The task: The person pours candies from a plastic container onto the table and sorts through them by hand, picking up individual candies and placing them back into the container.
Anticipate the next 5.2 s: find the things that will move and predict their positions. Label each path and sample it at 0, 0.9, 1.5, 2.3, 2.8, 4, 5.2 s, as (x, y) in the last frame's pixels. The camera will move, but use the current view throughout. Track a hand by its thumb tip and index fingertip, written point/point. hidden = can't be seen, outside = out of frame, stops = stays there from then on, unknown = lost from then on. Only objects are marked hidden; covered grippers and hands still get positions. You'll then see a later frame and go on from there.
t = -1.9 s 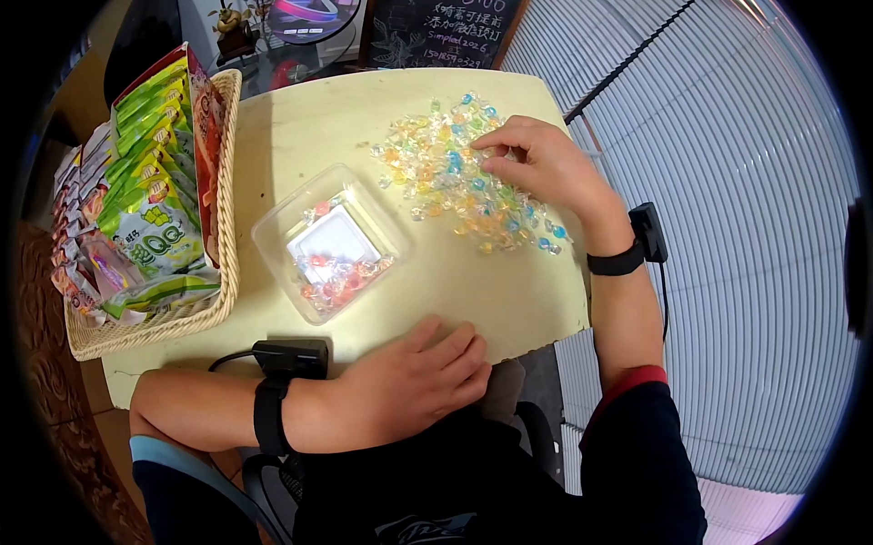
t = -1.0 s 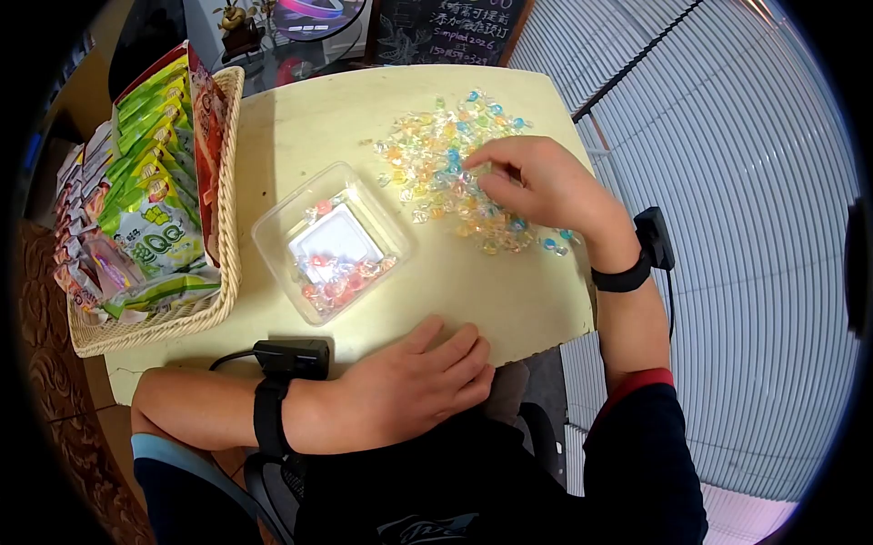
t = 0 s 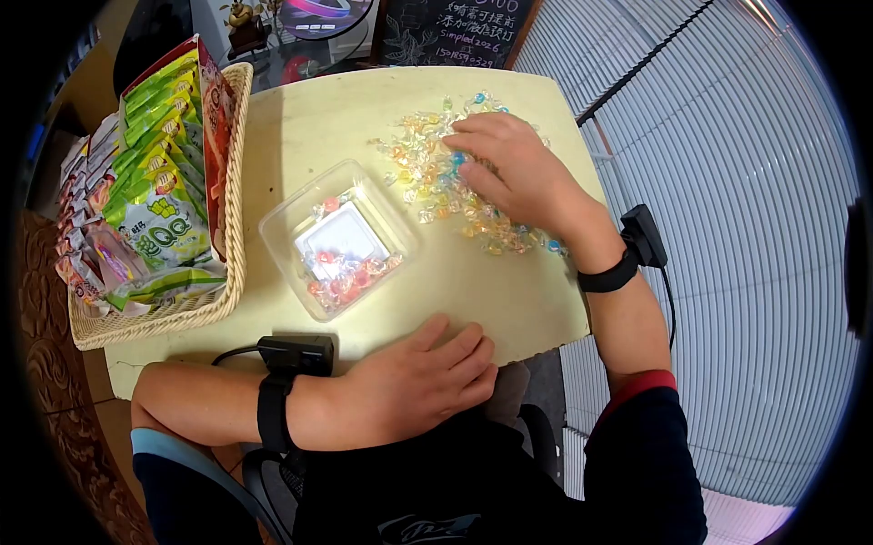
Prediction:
right hand: (465, 163)/(455, 132) (543, 131)/(535, 129) (546, 145)/(532, 144) (557, 161)/(550, 158) (531, 185)/(533, 177) (489, 165)/(481, 148) (472, 189)/(457, 171)

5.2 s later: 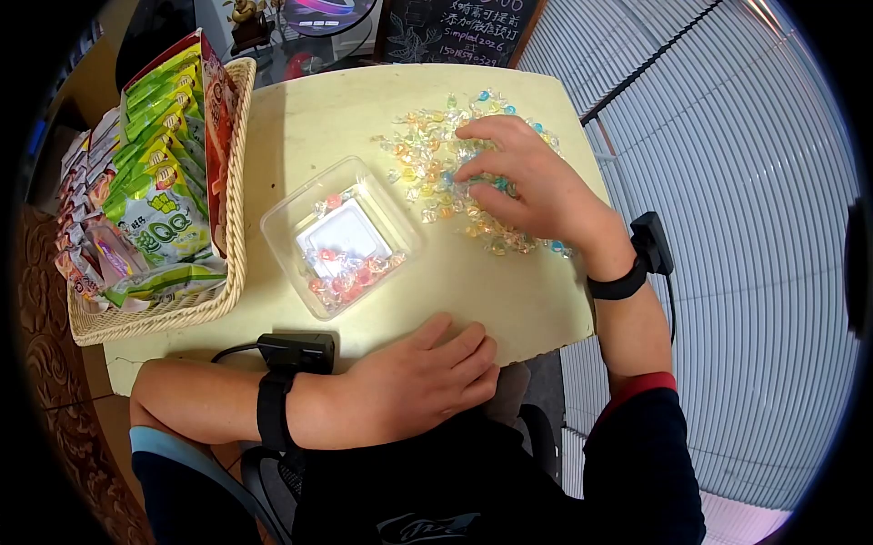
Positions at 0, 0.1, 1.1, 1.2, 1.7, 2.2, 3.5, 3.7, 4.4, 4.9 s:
right hand: (476, 187)/(462, 168) (470, 192)/(454, 171) (507, 192)/(496, 176) (510, 191)/(497, 175) (508, 191)/(499, 178) (497, 155)/(498, 119) (406, 183)/(402, 130) (476, 125)/(472, 96) (556, 126)/(553, 116) (543, 130)/(540, 121)

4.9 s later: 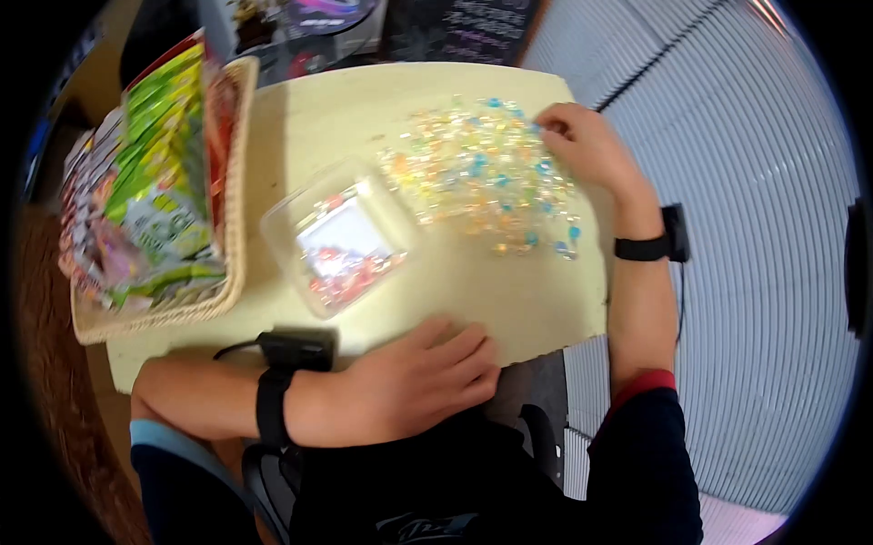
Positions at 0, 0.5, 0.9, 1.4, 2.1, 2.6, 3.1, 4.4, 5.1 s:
right hand: (545, 129)/(542, 120) (544, 132)/(546, 125) (545, 126)/(546, 120) (546, 119)/(545, 110) (528, 165)/(529, 156) (456, 194)/(449, 161) (508, 145)/(505, 129) (562, 108)/(548, 95) (559, 114)/(542, 116)

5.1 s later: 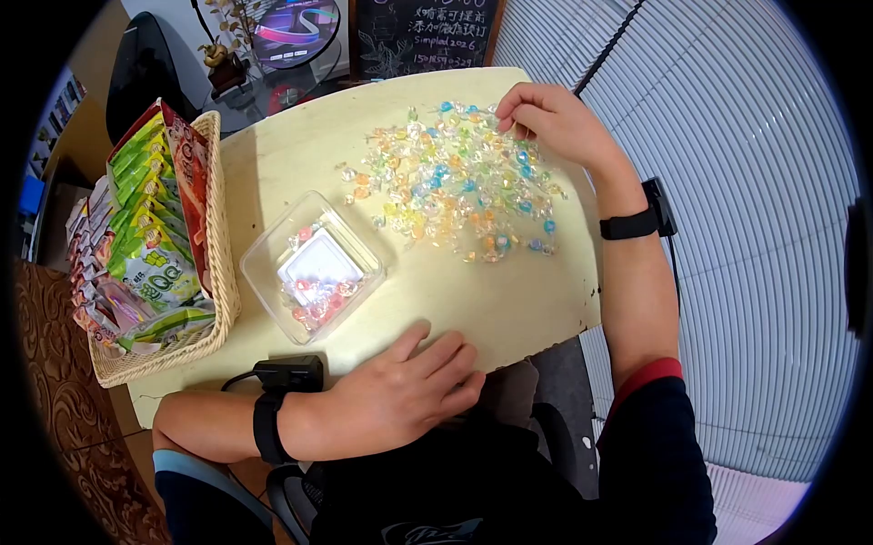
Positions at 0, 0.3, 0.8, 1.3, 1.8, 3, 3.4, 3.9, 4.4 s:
right hand: (515, 107)/(500, 112) (524, 100)/(511, 108) (512, 109)/(499, 117) (504, 109)/(489, 115) (468, 135)/(450, 132) (482, 142)/(461, 142) (467, 160)/(439, 160) (454, 182)/(418, 183) (469, 171)/(453, 180)

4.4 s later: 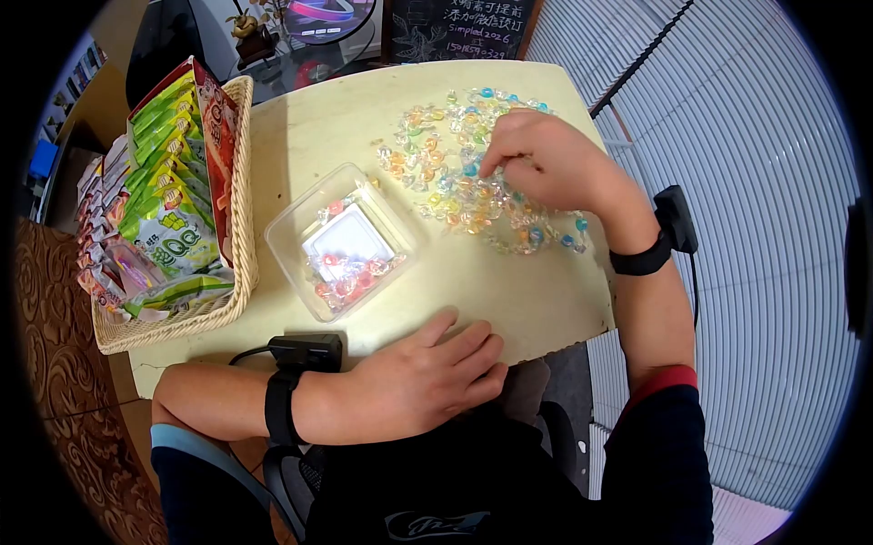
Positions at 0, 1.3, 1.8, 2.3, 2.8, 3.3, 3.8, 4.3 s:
right hand: (511, 161)/(493, 168) (536, 172)/(530, 175) (552, 135)/(562, 148) (568, 122)/(570, 126) (571, 75)/(569, 73) (571, 99)/(572, 101) stops

